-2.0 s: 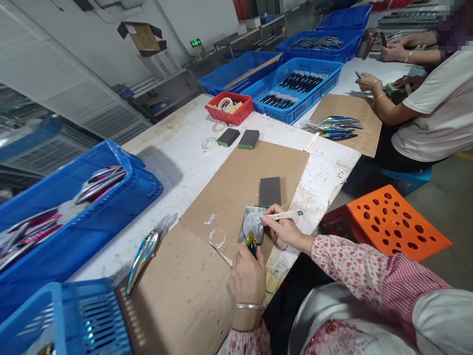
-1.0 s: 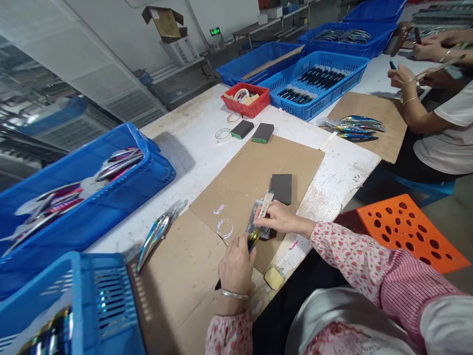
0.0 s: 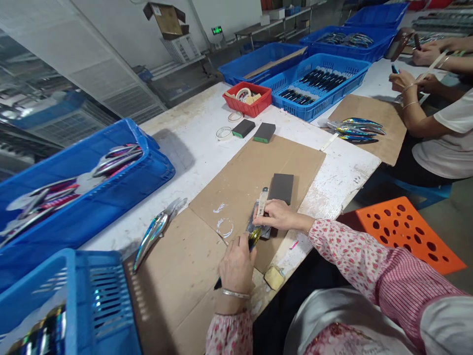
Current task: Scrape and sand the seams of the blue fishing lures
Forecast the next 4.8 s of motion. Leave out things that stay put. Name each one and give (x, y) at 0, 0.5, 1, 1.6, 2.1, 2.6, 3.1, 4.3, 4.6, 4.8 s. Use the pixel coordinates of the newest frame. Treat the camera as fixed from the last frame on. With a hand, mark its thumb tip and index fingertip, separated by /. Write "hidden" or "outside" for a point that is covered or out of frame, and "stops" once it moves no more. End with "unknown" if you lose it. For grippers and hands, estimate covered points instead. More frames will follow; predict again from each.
dark blue and yellow fishing lure: (251, 243) (231, 230) (236, 227) (239, 241) stops
white scraping knife: (262, 204) (281, 204) (315, 184) (312, 185) stops
gray and green sanding sponge: (281, 187) (281, 187) (281, 187) (284, 178) (275, 193) (273, 205) (277, 212) (276, 215) (283, 216) (267, 216)
left hand: (249, 248)/(249, 237) (233, 235)/(243, 225) (236, 230)/(245, 222) (238, 242)/(245, 233) (241, 239)/(247, 235) stops
right hand: (251, 222)/(257, 222) (261, 214)/(264, 215) (318, 173)/(308, 169) (291, 162)/(279, 175) (271, 197)/(273, 178) (278, 216)/(273, 190) (283, 224)/(272, 212) (270, 225)/(268, 215) (275, 225)/(272, 214) (269, 227)/(266, 216)

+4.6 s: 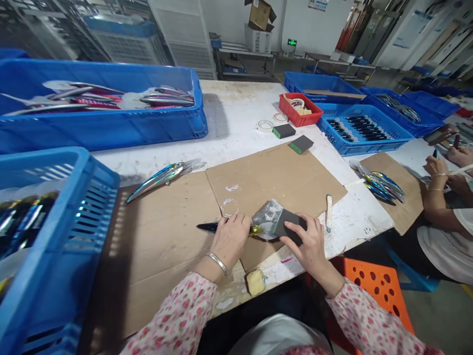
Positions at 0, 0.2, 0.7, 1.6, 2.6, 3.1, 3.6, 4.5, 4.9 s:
dark blue and yellow fishing lure: (236, 229) (236, 227) (236, 227) (237, 228) (233, 219) (246, 227) (253, 249) (260, 244) (261, 240)
gray and green sanding sponge: (290, 226) (276, 218) (287, 219) (274, 217) (284, 210) (287, 190) (294, 212) (280, 227) (284, 218)
left hand: (237, 229)/(247, 227) (238, 228)/(247, 226) (240, 225)/(246, 226) (241, 226)/(247, 227) (238, 219)/(243, 220) (250, 230)/(244, 223) (255, 254)/(250, 247) (259, 246)/(255, 243) (259, 247)/(255, 244)
right hand: (277, 230)/(279, 219) (271, 229)/(272, 217) (275, 226)/(278, 216) (270, 228)/(273, 216) (280, 224)/(284, 214) (285, 196)/(288, 186) (291, 220)/(293, 205) (276, 230)/(274, 215) (277, 231)/(275, 216)

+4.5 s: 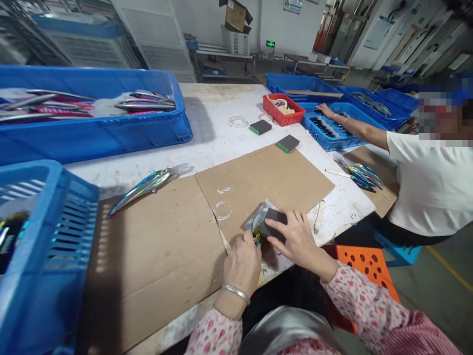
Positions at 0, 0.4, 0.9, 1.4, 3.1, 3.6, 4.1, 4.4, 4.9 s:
dark blue and yellow fishing lure: (256, 242) (257, 238) (256, 240) (255, 238) (252, 248) (245, 257) (246, 253) (253, 249) (253, 249)
gray and green sanding sponge: (274, 223) (276, 214) (274, 222) (274, 216) (283, 211) (273, 224) (275, 205) (272, 201) (271, 219)
left hand: (255, 244)/(251, 241) (256, 244)/(252, 242) (255, 244)/(251, 241) (254, 244)/(250, 240) (254, 254)/(258, 231) (258, 251)/(255, 232) (258, 250)/(254, 233) (258, 253)/(254, 230) (255, 253)/(253, 232)

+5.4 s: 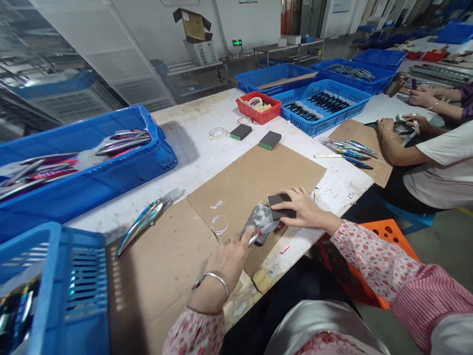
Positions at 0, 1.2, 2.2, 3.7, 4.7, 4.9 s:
dark blue and yellow fishing lure: (251, 240) (254, 236) (252, 236) (247, 234) (244, 254) (244, 256)
gray and green sanding sponge: (280, 205) (261, 210) (278, 205) (274, 202) (267, 202) (264, 217)
left hand: (243, 247)/(251, 228) (245, 244)/(249, 230) (247, 243)/(250, 228) (255, 236)/(253, 225) stops
right hand: (277, 221)/(270, 208) (264, 224)/(260, 213) (269, 222)/(265, 210) (267, 218)/(265, 205) (260, 219)/(260, 206) (258, 222)/(257, 208)

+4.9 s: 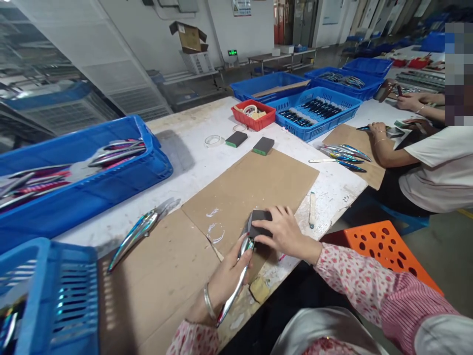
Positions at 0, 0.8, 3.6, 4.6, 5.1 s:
dark blue and yellow fishing lure: (241, 264) (246, 242) outside hidden hidden
blue and silver fishing lure: (139, 232) (139, 232) (139, 232) (168, 235) (231, 268)
gray and green sanding sponge: (260, 223) (273, 199) (281, 204) (277, 205) (275, 204)
left hand: (252, 245)/(248, 234) (241, 253)/(244, 232) outside (171, 225)/(169, 220) (228, 257)/(245, 259)
right hand: (254, 228)/(253, 215) (269, 209)/(266, 197) (280, 212)/(277, 201) (273, 212)/(272, 203) (271, 212)/(270, 203)

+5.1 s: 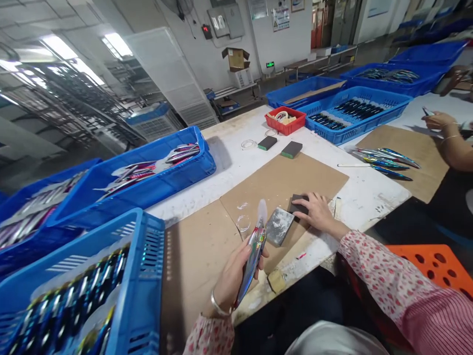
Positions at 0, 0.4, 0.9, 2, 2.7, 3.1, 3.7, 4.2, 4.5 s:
blue and silver fishing lure: (254, 253) (260, 259) hidden (281, 245) (273, 239) (275, 238) stops
gray and green sanding sponge: (299, 205) (300, 205) (302, 206) (286, 221) (277, 215) (280, 213) (278, 210) (293, 210) (285, 211)
right hand: (294, 212)/(294, 204) (295, 212)/(295, 204) (297, 211)/(297, 201) (281, 224)/(277, 211) (282, 227)/(275, 218) (284, 225)/(277, 216) (285, 222)/(279, 213) stops

